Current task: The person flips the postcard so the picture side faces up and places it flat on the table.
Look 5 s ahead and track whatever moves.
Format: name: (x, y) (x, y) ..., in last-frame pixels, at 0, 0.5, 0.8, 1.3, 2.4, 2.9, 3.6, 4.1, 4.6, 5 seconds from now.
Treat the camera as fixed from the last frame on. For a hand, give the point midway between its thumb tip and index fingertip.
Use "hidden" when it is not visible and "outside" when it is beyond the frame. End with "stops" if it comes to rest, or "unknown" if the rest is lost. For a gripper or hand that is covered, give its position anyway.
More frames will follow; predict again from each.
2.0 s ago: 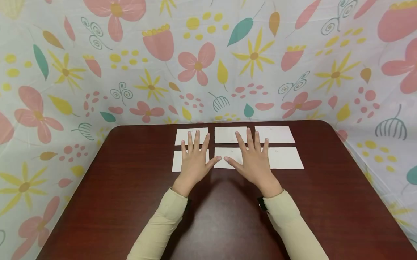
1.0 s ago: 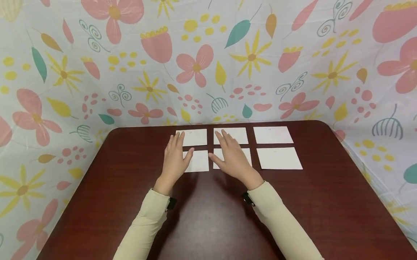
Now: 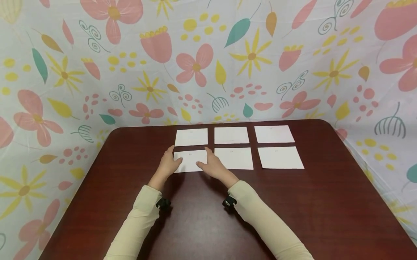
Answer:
pale pink postcard with red characters: (191, 161) (191, 161) (191, 161) (190, 161) (187, 162) (187, 154) (186, 146) (186, 148) (187, 152) (189, 156)
left hand: (184, 152) (184, 154) (183, 153) (182, 152) (177, 152) (176, 149) (173, 140) (173, 148) (175, 150) (178, 154)
right hand: (208, 155) (208, 157) (208, 156) (208, 155) (209, 155) (211, 148) (210, 142) (211, 144) (212, 150) (214, 155)

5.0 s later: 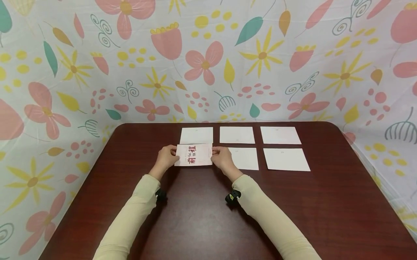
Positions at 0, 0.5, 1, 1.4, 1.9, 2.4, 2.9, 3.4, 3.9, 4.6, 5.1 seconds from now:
teal postcard with small white text: (197, 136) (197, 136) (197, 136) (197, 136) (197, 136) (197, 136) (197, 134) (197, 130) (197, 126) (196, 127) (198, 130)
left hand: (184, 152) (185, 154) (185, 155) (184, 152) (187, 134) (189, 133) (190, 131) (188, 127) (188, 122) (186, 123) (188, 127)
right hand: (220, 154) (218, 157) (219, 161) (217, 151) (218, 135) (215, 135) (216, 134) (218, 128) (219, 125) (218, 123) (219, 129)

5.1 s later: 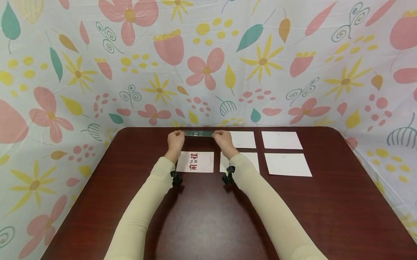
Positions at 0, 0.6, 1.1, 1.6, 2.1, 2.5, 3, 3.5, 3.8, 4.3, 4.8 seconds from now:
white postcard with two lines of small text: (248, 160) (248, 160) (248, 160) (248, 160) (248, 160) (248, 160) (248, 160) (248, 160) (239, 162) (241, 164) (242, 160)
left hand: (189, 131) (190, 137) (190, 138) (191, 140) (192, 139) (198, 137) (219, 144) (229, 155) stops
right hand: (220, 133) (220, 137) (220, 138) (219, 140) (219, 139) (222, 139) (244, 142) (260, 152) unknown

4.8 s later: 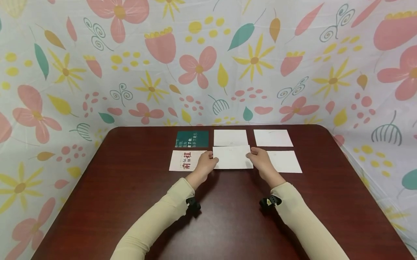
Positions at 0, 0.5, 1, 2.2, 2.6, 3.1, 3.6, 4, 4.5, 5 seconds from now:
white postcard with two lines of small text: (233, 157) (232, 151) (232, 145) (231, 149) (232, 156) (231, 160) stops
left hand: (221, 155) (221, 150) (219, 144) (217, 148) (219, 157) (221, 160) (222, 162) (222, 162) (221, 149) (222, 137)
right hand: (257, 152) (258, 147) (258, 143) (258, 148) (258, 155) (256, 160) (255, 161) (255, 161) (254, 148) (254, 138)

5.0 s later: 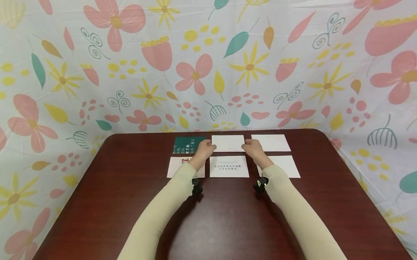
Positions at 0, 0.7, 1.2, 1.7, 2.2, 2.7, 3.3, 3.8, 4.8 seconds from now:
left hand: (219, 142) (220, 143) (216, 139) (218, 131) (218, 134) (218, 142) (219, 145) (219, 146) (247, 142)
right hand: (252, 143) (252, 144) (249, 140) (248, 132) (250, 134) (250, 140) (249, 143) (248, 143) (282, 138)

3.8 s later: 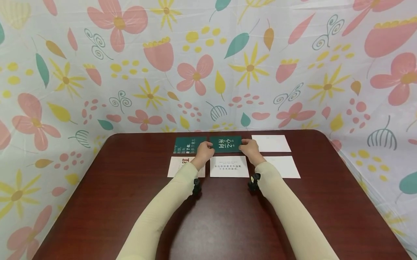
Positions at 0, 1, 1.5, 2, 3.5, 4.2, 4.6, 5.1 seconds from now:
white postcard with columns of gray characters: (271, 143) (271, 143) (271, 143) (270, 144) (264, 136) (263, 137) (263, 137) (265, 141)
left hand: (220, 146) (247, 142) (258, 144) (261, 146) (253, 133) (252, 138) (253, 139) (257, 144)
right hand: (248, 143) (283, 139) (295, 143) unknown

